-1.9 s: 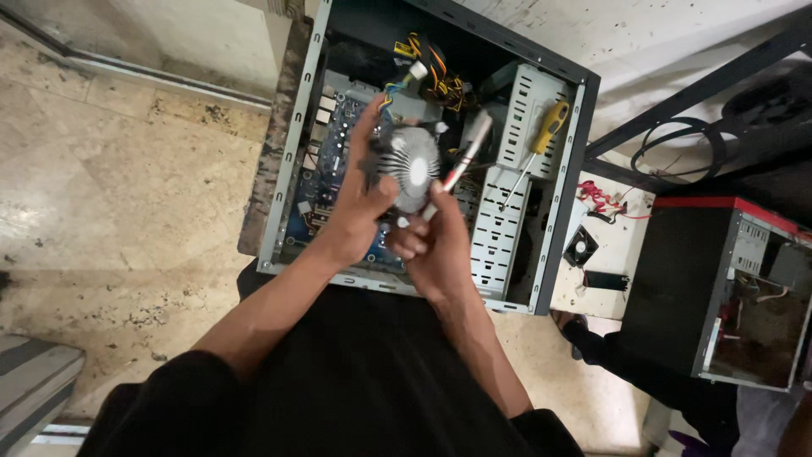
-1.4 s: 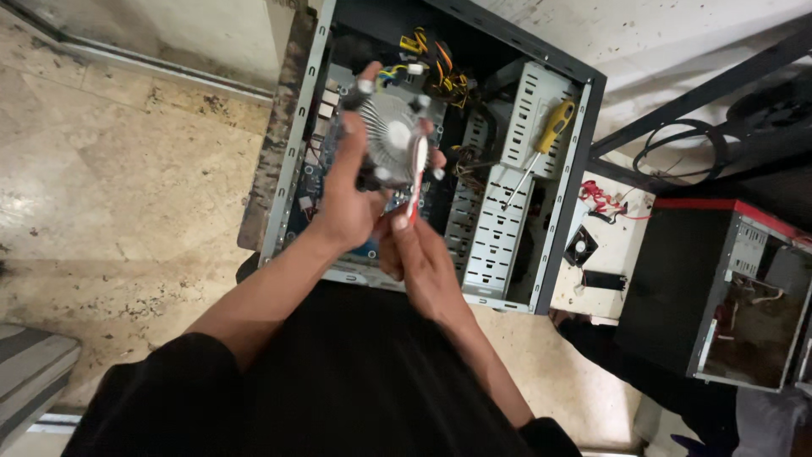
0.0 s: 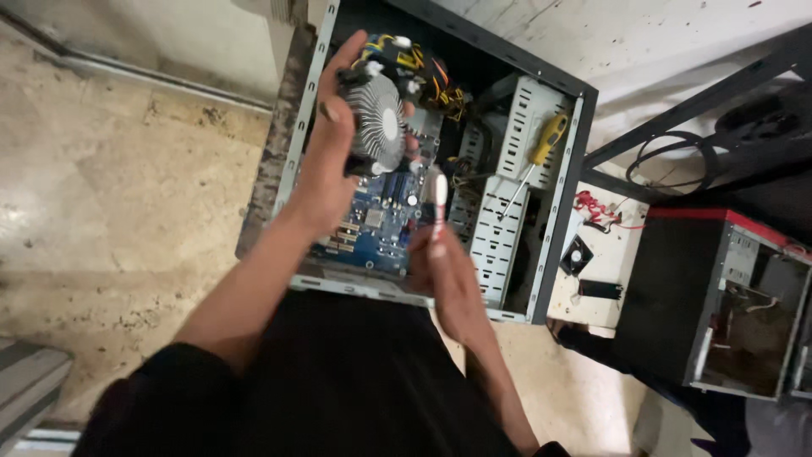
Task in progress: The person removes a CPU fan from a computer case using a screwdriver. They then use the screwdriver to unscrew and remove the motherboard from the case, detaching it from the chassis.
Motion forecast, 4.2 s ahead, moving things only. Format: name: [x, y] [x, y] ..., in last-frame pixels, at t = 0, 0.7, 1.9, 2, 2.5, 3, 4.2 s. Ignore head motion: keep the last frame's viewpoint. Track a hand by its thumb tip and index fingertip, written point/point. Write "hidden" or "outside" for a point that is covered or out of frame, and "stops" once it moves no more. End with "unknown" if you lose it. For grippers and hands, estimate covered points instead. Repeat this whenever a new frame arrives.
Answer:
round CPU cooler with finned heatsink and fan: [374, 121] [415, 168] [401, 193] [405, 186] [387, 199] [380, 187] [398, 181]
red and white toothbrush: [439, 216] [439, 219] [427, 214] [427, 198] [436, 223] [422, 221] [418, 233]
left hand: [334, 109]/[361, 44] [412, 139]/[442, 106] [379, 116]/[441, 99] [385, 133]/[443, 116] [386, 152]/[419, 92] [360, 133]/[394, 78] [349, 147]/[360, 72]
right hand: [439, 243]/[411, 259] [459, 227]/[464, 250] [443, 226]/[429, 257] [445, 212]/[423, 245] [448, 235]/[419, 286] [435, 230]/[400, 283] [426, 228]/[384, 280]

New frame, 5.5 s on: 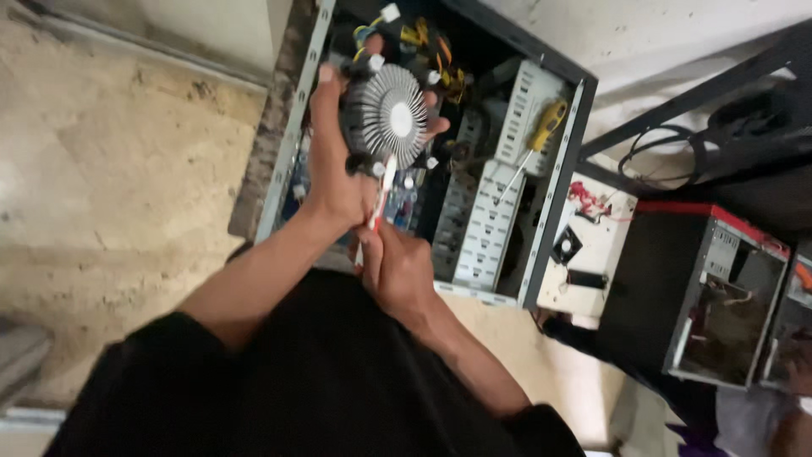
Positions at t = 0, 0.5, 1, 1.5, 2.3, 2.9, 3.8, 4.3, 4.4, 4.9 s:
round CPU cooler with finned heatsink and fan: [388, 116] [386, 108] [411, 126] [383, 111] [396, 140] [399, 155] [411, 158] [387, 159] [389, 165] [364, 148]
red and white toothbrush: [379, 207] [390, 199] [420, 188] [395, 200] [418, 191] [417, 193] [409, 197] [432, 201] [421, 191] [409, 198]
left hand: [328, 72]/[381, 46] [305, 77]/[369, 41] [358, 82]/[426, 68] [328, 63]/[399, 32] [378, 110]/[384, 41] [392, 119]/[386, 40] [412, 104]/[414, 73] [392, 107]/[396, 71] [395, 113]/[411, 81] [350, 94]/[400, 64]
right hand: [367, 236]/[357, 255] [378, 222]/[366, 245] [398, 219]/[387, 231] [387, 229]/[379, 248] [415, 214]/[414, 226] [415, 219]/[416, 226] [413, 222]/[422, 228] [443, 229]/[442, 237] [433, 222]/[436, 230] [421, 229]/[409, 272]

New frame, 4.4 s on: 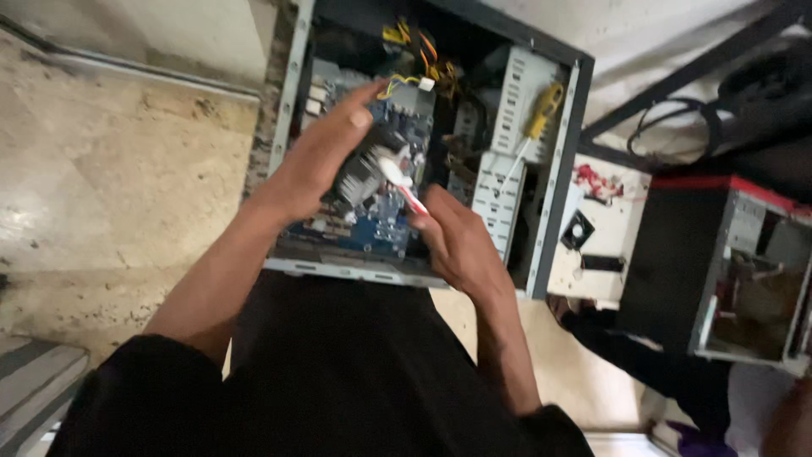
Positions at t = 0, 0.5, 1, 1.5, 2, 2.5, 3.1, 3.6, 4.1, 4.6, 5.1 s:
round CPU cooler with finned heatsink and fan: [368, 170] [339, 155] [360, 174] [351, 150] [357, 129] [351, 118] [333, 99] [421, 168] [550, 207] [579, 208] [560, 205]
red and white toothbrush: [407, 192] [391, 202] [403, 186] [409, 209] [388, 208] [386, 197] [397, 184] [509, 181] [605, 204] [622, 205] [585, 206]
left hand: [363, 118]/[386, 81] [312, 103]/[368, 65] [335, 130]/[384, 75] [323, 103]/[352, 56] [310, 85]/[355, 52] [298, 79]/[352, 61] [276, 69]/[353, 55] [402, 98]/[442, 95] [562, 147]/[579, 142] [421, 118]/[412, 108] [397, 119]/[373, 110]
right hand: [420, 223]/[428, 230] [405, 232]/[399, 276] [413, 214]/[402, 262] [421, 228]/[395, 269] [396, 219]/[376, 283] [389, 227]/[372, 263] [397, 225]/[391, 245] [494, 203]/[475, 203] [584, 220]/[571, 229] [602, 220]/[591, 229] [572, 216]/[564, 227]

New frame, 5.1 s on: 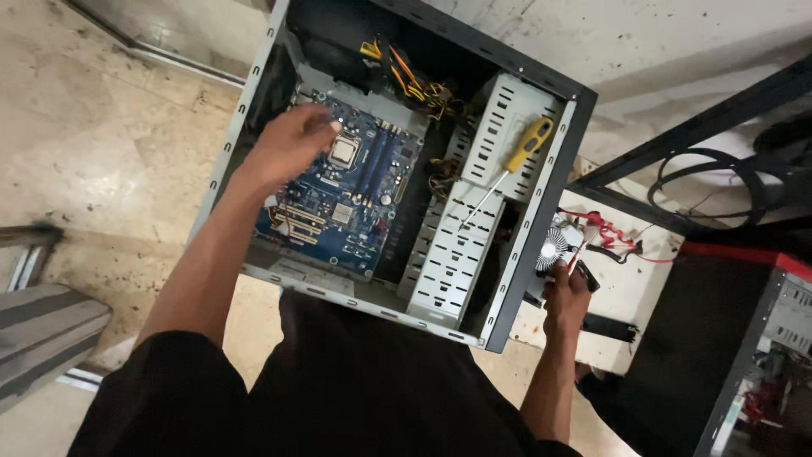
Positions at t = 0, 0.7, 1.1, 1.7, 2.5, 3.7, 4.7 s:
red and white toothbrush: [577, 254] [564, 244] [455, 242] [419, 191] [369, 132] [365, 135] [361, 133]
left hand: [340, 125]/[329, 115] [345, 130]/[351, 128] [329, 124]/[333, 122] [327, 126]/[329, 139] [358, 108]/[354, 117] [346, 116]/[350, 121] [337, 118]/[344, 121]
right hand: [561, 263]/[551, 274] [549, 263]/[556, 254] [445, 259]/[460, 252] [411, 222]/[408, 221] [353, 161]/[357, 162] stops

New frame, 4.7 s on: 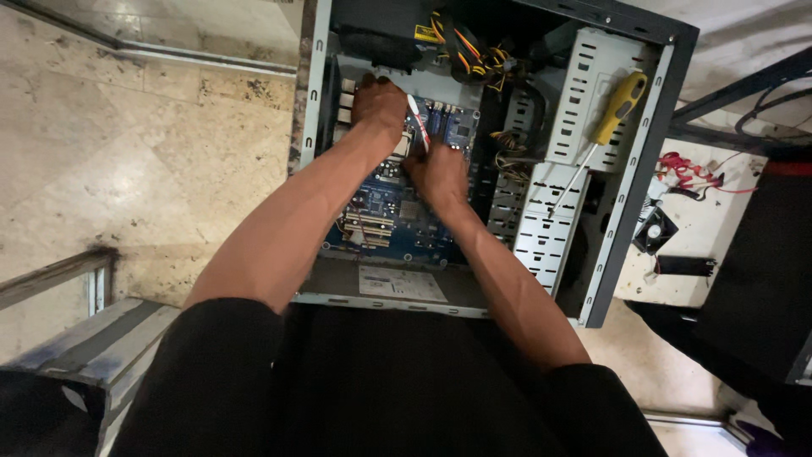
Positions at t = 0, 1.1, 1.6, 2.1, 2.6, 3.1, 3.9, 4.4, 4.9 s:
red and white toothbrush: [420, 124] [454, 110] [451, 104] [451, 104] [450, 118] [490, 154] [503, 151] stops
square CPU chip: [401, 146] [401, 146] [401, 146] [401, 146] [401, 146] [403, 147] [405, 149] [425, 152] [466, 159]
left hand: [384, 108]/[390, 108] [398, 94]/[392, 99] [390, 114]/[392, 117] [391, 126]/[391, 101] [394, 110]/[397, 78] [387, 163]/[408, 125] [396, 160]/[411, 129] [410, 157]/[410, 130] [450, 173]/[487, 126]
right hand: [413, 162]/[421, 157] [429, 133]/[422, 129] [425, 118]/[429, 117] [426, 123]/[431, 104] [443, 143]/[444, 138] [482, 182]/[482, 173] [498, 178]/[496, 170] stops

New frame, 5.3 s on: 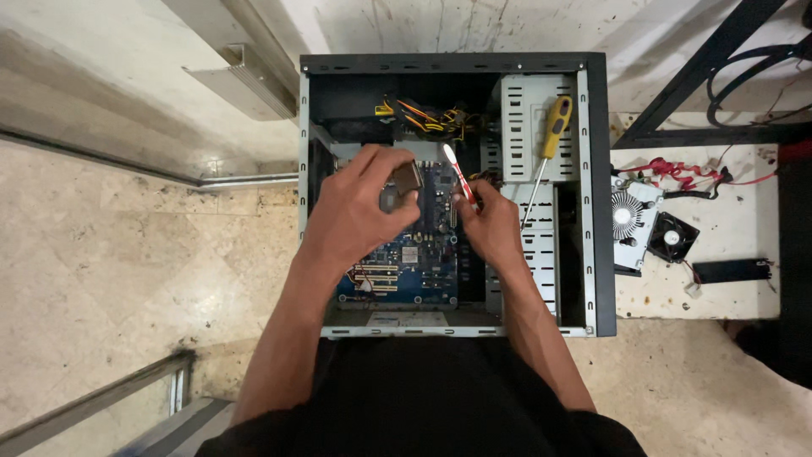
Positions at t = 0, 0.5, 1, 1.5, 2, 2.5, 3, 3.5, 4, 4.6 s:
red and white toothbrush: [459, 175] [457, 175] [446, 206] [454, 200] [451, 206] [452, 201] [448, 188] [446, 196] [446, 189] [443, 202]
square CPU chip: [406, 178] [407, 171] [414, 178] [420, 166] [417, 159] [396, 148] [416, 170] [408, 162] [415, 181] [400, 173]
left hand: [422, 191]/[414, 153] [403, 182]/[410, 157] [403, 174]/[399, 159] [415, 172]/[405, 155] [409, 162]/[400, 149] [392, 145]/[390, 129] [417, 167]/[413, 148] [409, 160]/[407, 141] [420, 184]/[412, 164] [405, 173]/[399, 153]
right hand: [458, 201]/[458, 194] [456, 201]/[454, 196] [436, 237]/[427, 233] [439, 231]/[445, 218] [436, 234]/[446, 223] [441, 233]/[443, 220] [438, 217]/[439, 207] [440, 225]/[443, 216] [451, 217]/[444, 211] [445, 231]/[440, 226]

